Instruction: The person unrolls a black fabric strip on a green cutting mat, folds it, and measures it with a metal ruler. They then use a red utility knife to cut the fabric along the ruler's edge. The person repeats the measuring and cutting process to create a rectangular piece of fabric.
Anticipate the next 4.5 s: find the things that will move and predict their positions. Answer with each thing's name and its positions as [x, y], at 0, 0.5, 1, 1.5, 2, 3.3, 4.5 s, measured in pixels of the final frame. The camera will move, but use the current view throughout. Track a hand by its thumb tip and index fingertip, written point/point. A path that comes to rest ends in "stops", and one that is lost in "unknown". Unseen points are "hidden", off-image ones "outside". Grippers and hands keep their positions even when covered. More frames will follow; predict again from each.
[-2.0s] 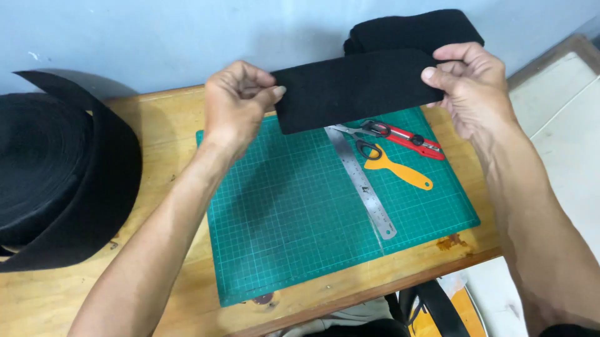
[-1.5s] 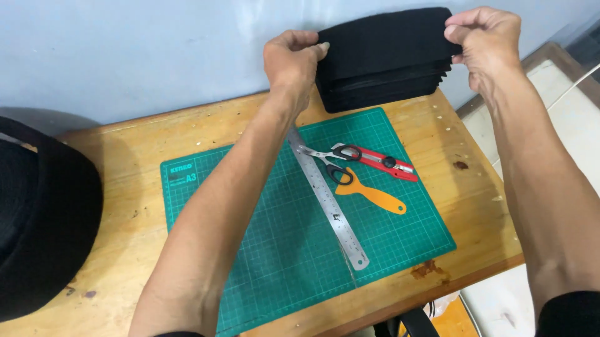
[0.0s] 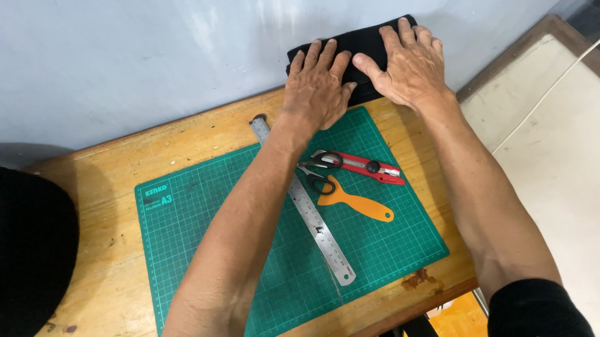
cut black fabric piece: [361, 47] [355, 52] [359, 56] [355, 57] [322, 70] stops
roll of black fabric strip: [33, 248] [33, 248] [33, 248] [33, 248] [33, 248] outside [151, 260]
left hand: [355, 83]/[348, 52] [342, 76]/[331, 53] [308, 63]/[294, 59] [306, 60]/[295, 59] [246, 111]/[256, 113] [26, 276]/[25, 269] [43, 309]/[55, 305]
right hand: [358, 57]/[383, 28] [360, 60]/[388, 24] [403, 46]/[410, 23] [409, 38]/[411, 26] unknown

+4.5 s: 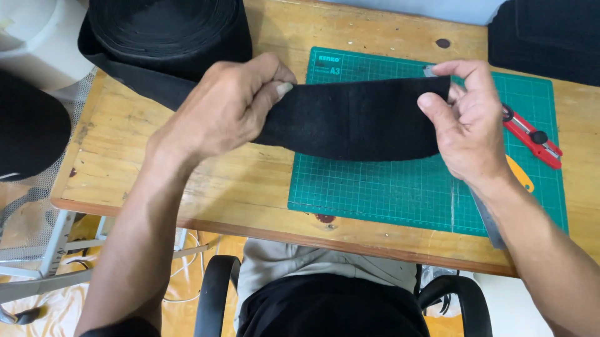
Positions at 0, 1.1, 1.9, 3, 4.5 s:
roll of black fabric strip: [305, 117] [294, 142] [314, 149] [295, 129] [304, 157]
left hand: [283, 88]/[285, 92] [358, 147]/[349, 120] [360, 143]/[361, 110] [422, 140]/[415, 119] [415, 220]/[417, 198]
right hand: [424, 96]/[436, 75] [434, 149]/[445, 136] [439, 161]/[461, 136] [458, 152]/[459, 144] [446, 155]/[445, 140]

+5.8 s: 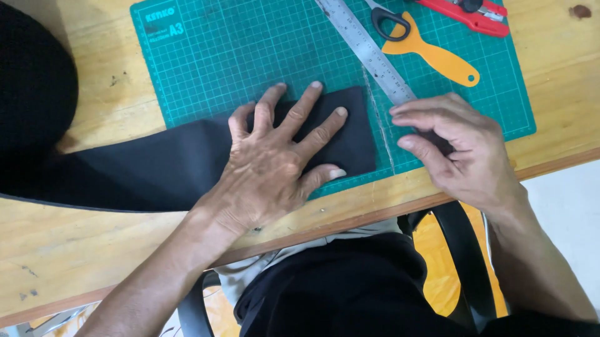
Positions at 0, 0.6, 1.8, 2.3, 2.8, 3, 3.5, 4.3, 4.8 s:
roll of black fabric strip: [192, 167] [223, 164] [232, 162] [235, 161] [165, 173] [121, 183] [107, 196] [94, 202] [95, 203]
left hand: [339, 172]/[342, 113] [377, 169]/[364, 104] [375, 151]/[369, 90] [378, 153]/[368, 94] [290, 138]/[256, 82] [230, 169]/[218, 117] [219, 205]/[217, 149] [218, 202]/[215, 155] [205, 202]/[212, 158]
right hand: [398, 140]/[394, 123] [387, 160]/[386, 144] [387, 162]/[390, 139] [391, 158]/[388, 134] [385, 155]/[371, 128] [382, 155]/[367, 128] [369, 159]/[366, 126] [376, 152]/[369, 127] [387, 153]/[376, 125]

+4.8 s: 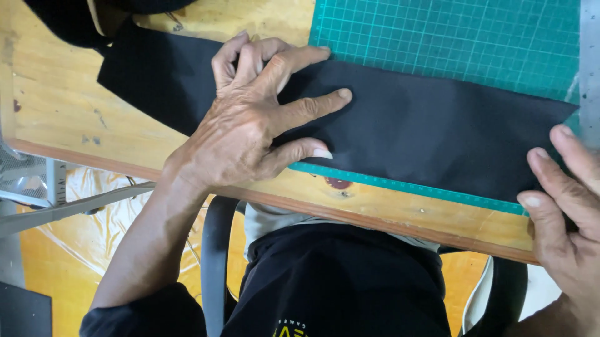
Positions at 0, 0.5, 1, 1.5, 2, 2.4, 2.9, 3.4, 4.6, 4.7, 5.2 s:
roll of black fabric strip: [197, 84] [368, 117] [396, 116] [362, 111] [383, 111] [373, 109] [393, 114] [349, 112] [276, 100] [289, 103] [373, 107]
left hand: [329, 148]/[350, 100] [327, 156]/[350, 101] [400, 159]/[392, 106] [512, 168]/[576, 127] [531, 201]/[573, 122] [530, 202]/[570, 120] [537, 203]/[581, 114] [528, 201]/[576, 116] [418, 157]/[435, 96] [441, 155]/[440, 105] [521, 187]/[582, 128]
right hand: [530, 190]/[535, 152] [523, 189]/[542, 148] [526, 191]/[550, 146] [528, 195]/[556, 148] [579, 196]/[599, 177] [550, 205]/[538, 194] [574, 203]/[552, 196] [572, 211]/[538, 203] [494, 197]/[529, 145] [484, 190]/[529, 139] [515, 197]/[555, 160]

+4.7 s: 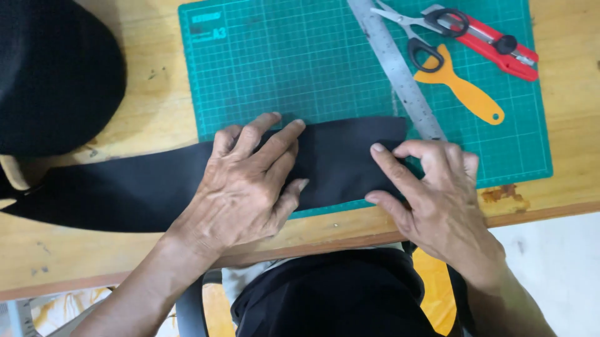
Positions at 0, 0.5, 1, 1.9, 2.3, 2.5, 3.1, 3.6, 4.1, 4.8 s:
roll of black fabric strip: [178, 187] [235, 170] [251, 168] [251, 170] [262, 163] [264, 162] [257, 161] [241, 163] [240, 168] [225, 181]
left hand: [309, 183]/[294, 148] [380, 184]/[397, 130] [390, 196]/[396, 131] [389, 192]/[396, 131] [392, 192]/[399, 130] [392, 193]/[400, 131] [393, 191]/[402, 131] [390, 192]/[398, 130] [391, 191]/[393, 130] [385, 191]/[391, 135]
right hand: [367, 194]/[371, 148] [378, 194]/[391, 157] [420, 197]/[418, 186] [435, 191]/[410, 185] [438, 192]/[414, 184] [440, 193]/[415, 183] [423, 192]/[419, 182] [397, 166]/[401, 150] [405, 163]/[403, 153] [402, 186]/[390, 166]

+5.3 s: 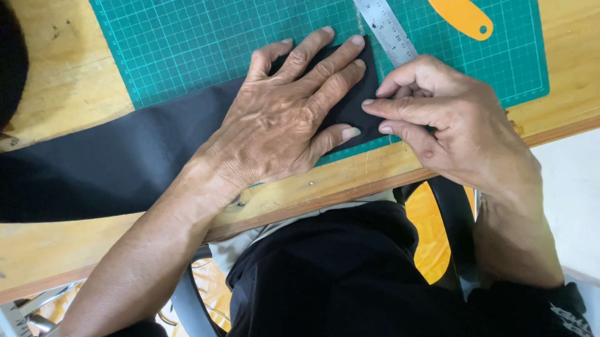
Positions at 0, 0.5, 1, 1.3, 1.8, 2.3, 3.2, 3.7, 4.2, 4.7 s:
roll of black fabric strip: [164, 145] [170, 140] [176, 139] [178, 140] [161, 146] [130, 155] [59, 170] [26, 181] [63, 163] [207, 135]
left hand: [357, 131]/[360, 63] [357, 129]/[361, 61] [357, 128]/[361, 61] [358, 130]/[363, 60] [360, 133]/[353, 64] [296, 160]/[313, 101] [197, 188]/[205, 146] [165, 199]/[193, 152] [172, 195]/[189, 154] [180, 173]/[183, 151]
right hand: [379, 123]/[362, 101] [385, 113]/[365, 100] [392, 107]/[368, 102] [387, 124]/[368, 101] [383, 120]/[378, 111] [383, 127]/[378, 106] [385, 121]/[372, 94] unknown

